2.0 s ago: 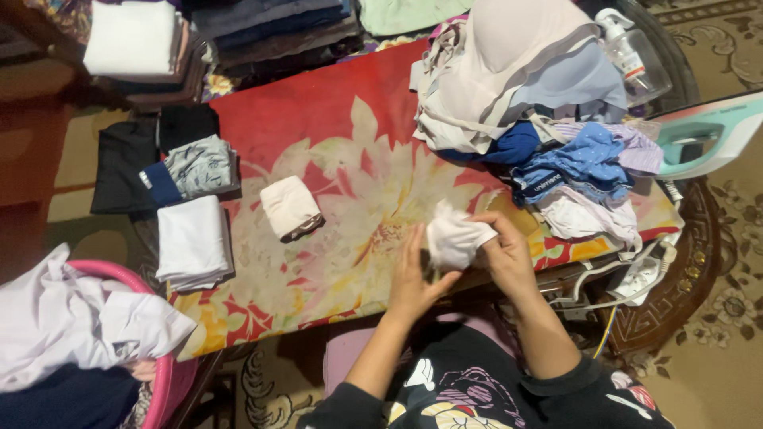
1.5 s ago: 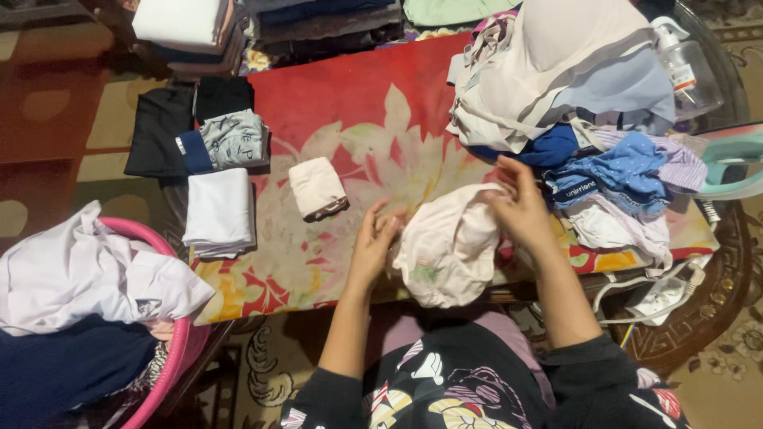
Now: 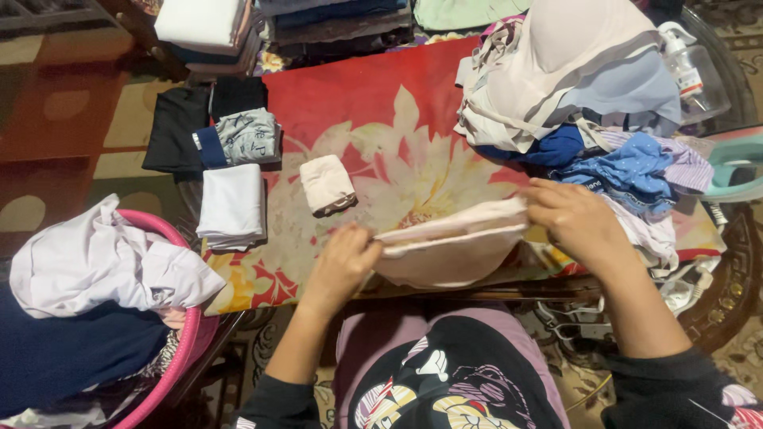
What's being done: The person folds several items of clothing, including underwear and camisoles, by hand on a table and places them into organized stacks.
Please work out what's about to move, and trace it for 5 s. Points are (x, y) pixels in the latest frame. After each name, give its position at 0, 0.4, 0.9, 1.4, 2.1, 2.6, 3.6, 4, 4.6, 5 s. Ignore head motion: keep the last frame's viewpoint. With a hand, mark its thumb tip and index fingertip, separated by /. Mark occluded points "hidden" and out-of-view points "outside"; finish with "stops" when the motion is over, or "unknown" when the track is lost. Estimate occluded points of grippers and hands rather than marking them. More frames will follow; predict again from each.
pale peach underwear with green print: (451, 248) (458, 252) (443, 237) (462, 211) (448, 223) (441, 228) (443, 202) (445, 222) (377, 233) (312, 177)
left hand: (370, 256)/(376, 242) (386, 261)/(376, 256) (327, 253)/(339, 238) (345, 233)/(350, 221) (365, 268)/(377, 255) (380, 272)/(382, 258) (435, 199)/(431, 185) (446, 226)/(462, 207) (389, 245)/(385, 222) (307, 182)/(284, 172)
right hand: (544, 217)/(533, 212) (544, 227)/(560, 224) (540, 204)/(551, 194) (572, 191)/(577, 184) (549, 254)/(538, 241) (521, 249)/(518, 247) (455, 217)/(472, 189) (451, 228)/(448, 213) (403, 240)/(399, 222) (346, 174)/(340, 170)

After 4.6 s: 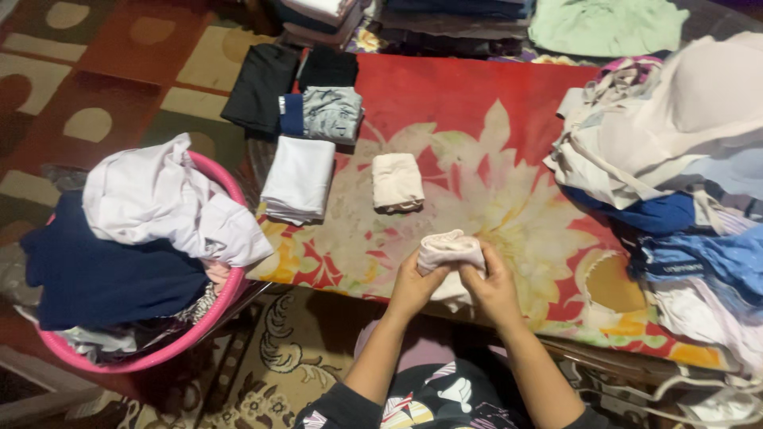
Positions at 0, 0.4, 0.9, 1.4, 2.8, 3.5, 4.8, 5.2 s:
pale peach underwear with green print: (451, 259) (394, 182) (371, 175) (337, 168) (360, 182) stops
white underwear with pink waistband: (706, 313) (706, 313) (706, 313) (706, 313) (647, 310) (572, 299) (477, 354) (508, 280)
blue polka-dot boxer briefs: (709, 265) (709, 265) (709, 265) (709, 265) (709, 265) (547, 340) (707, 300) (707, 300)
left hand: (451, 270)/(451, 244) (383, 182)/(361, 166) (376, 182)/(360, 173) (376, 203)/(360, 188) (493, 276)/(489, 251) (540, 277)/(536, 264) (476, 302)/(479, 297) (420, 274)/(418, 258)
right hand: (463, 267)/(463, 246) (419, 182)/(413, 176) (385, 183)/(396, 178) (373, 178)/(389, 169) (648, 313)/(663, 311) (656, 284)/(638, 276) (520, 351)/(498, 337) (595, 319)/(597, 310)

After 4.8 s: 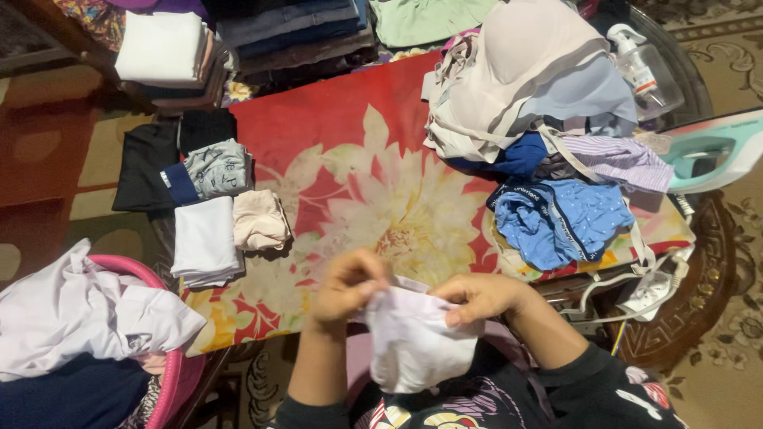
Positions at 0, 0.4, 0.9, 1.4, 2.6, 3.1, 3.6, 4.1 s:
white underwear with pink waistband: (417, 337) (418, 262) (456, 269) (410, 256) (395, 195) (410, 253) (405, 234) (415, 229)
left hand: (381, 291)/(384, 286) (327, 284)/(322, 270) (376, 274)/(379, 272) (367, 251)/(353, 235) (321, 245)/(327, 240) (348, 315)/(347, 308) (333, 233)/(330, 226) (409, 224)/(396, 207)
right hand: (450, 319)/(433, 314) (498, 267)/(493, 258) (529, 238)/(549, 228) (471, 263)/(492, 243) (495, 215)/(493, 203) (496, 277)/(493, 271) (473, 200)/(468, 189) (443, 235)/(443, 217)

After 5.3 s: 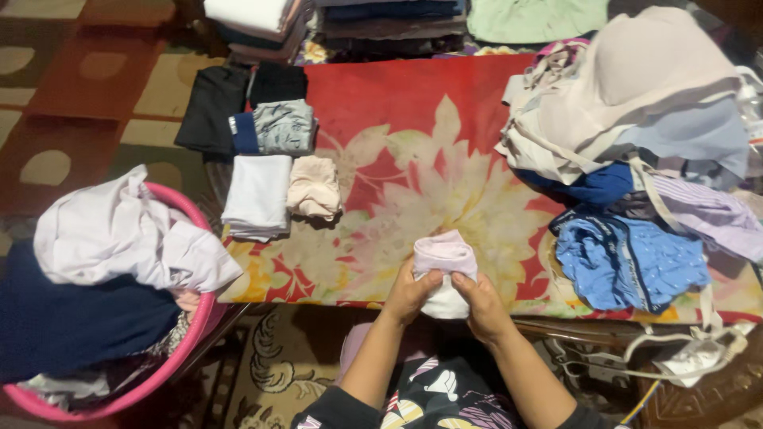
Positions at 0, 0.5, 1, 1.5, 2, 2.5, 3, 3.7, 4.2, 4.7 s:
white underwear with pink waistband: (445, 272) (353, 227) (316, 179) stops
blue polka-dot boxer briefs: (628, 261) (628, 261) (628, 261) (628, 261) (628, 261) (550, 267) (502, 297) (499, 247) (501, 267) (480, 269)
left hand: (437, 274)/(443, 249) (354, 229)/(344, 216) (313, 202)/(305, 182) (347, 214)/(326, 191) (435, 256)/(426, 232) (522, 290)/(533, 253) (474, 274)/(476, 267) (408, 250)/(422, 225) (448, 288)/(445, 271) (380, 261)/(396, 256)
right hand: (456, 275)/(439, 269) (371, 228)/(366, 215) (324, 185)/(341, 174) (381, 214)/(397, 180) (588, 276)/(607, 260) (557, 317)/(551, 291) (573, 252)/(555, 245) (607, 241)/(613, 230) (623, 219)/(623, 207) (609, 258)/(626, 255)

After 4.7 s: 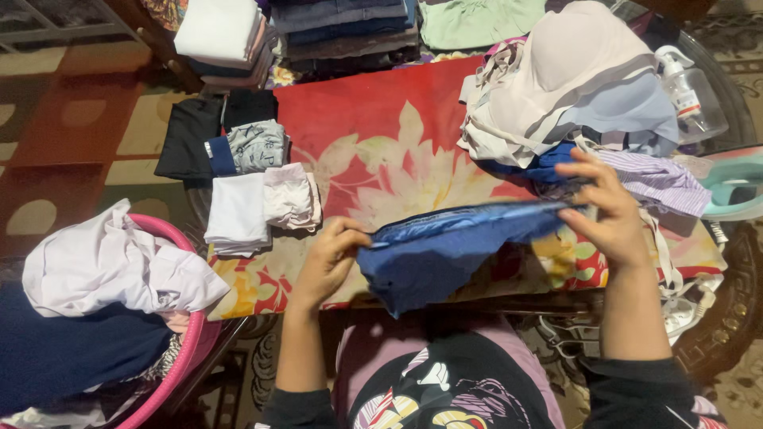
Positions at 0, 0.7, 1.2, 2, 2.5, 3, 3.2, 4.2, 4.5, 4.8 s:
blue polka-dot boxer briefs: (453, 250) (439, 178) (421, 247) (428, 241) (418, 240) (424, 237) (429, 239) (426, 238) (426, 243) (426, 251)
left hand: (356, 253)/(370, 245) (324, 197)/(316, 185) (346, 307)/(351, 292) (350, 226)/(338, 217) (307, 206)/(305, 204) (374, 209)/(372, 197) (407, 209)/(397, 194) (345, 297)/(351, 284) (346, 301)/(351, 288) (333, 287)/(334, 272)
right hand: (560, 217)/(575, 212) (561, 168)/(576, 150) (513, 282)/(500, 277) (417, 223)/(419, 198) (411, 226)/(412, 203) (412, 227)/(407, 208) (419, 223)/(410, 206) (486, 302)/(475, 288) (498, 308)/(485, 293) (516, 288)/(506, 274)

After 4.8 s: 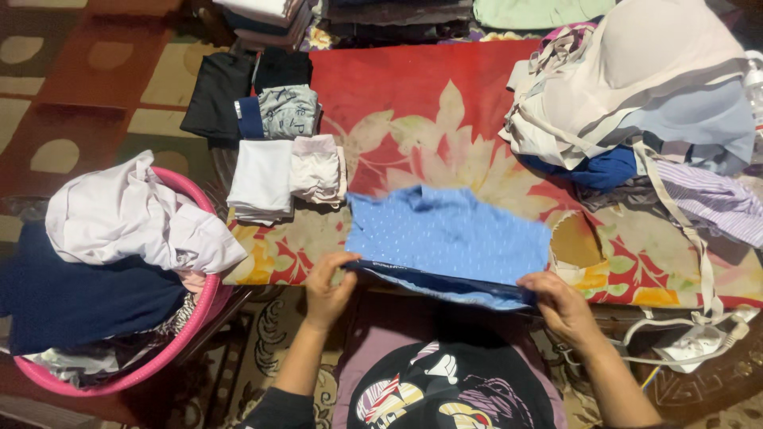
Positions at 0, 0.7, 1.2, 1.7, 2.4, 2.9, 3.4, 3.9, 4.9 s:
blue polka-dot boxer briefs: (448, 244) (466, 272) (470, 276) (470, 295) (460, 266) (459, 278) (463, 285) (481, 310) (459, 231)
left hand: (352, 270)/(354, 255) (346, 230)/(345, 222) (458, 256)/(445, 247) (462, 287)/(457, 257) (407, 244)/(402, 205) (404, 248)/(400, 224) (411, 254)/(409, 235) (413, 290)/(412, 270) (407, 281)/(419, 272)
right hand: (537, 295)/(529, 279) (583, 248)/(589, 224) (485, 269)/(489, 256) (483, 287)/(494, 259) (524, 296)/(521, 262) (524, 275)/(521, 260) (523, 317)/(521, 306) (560, 339)/(560, 334) (479, 305)/(468, 284)

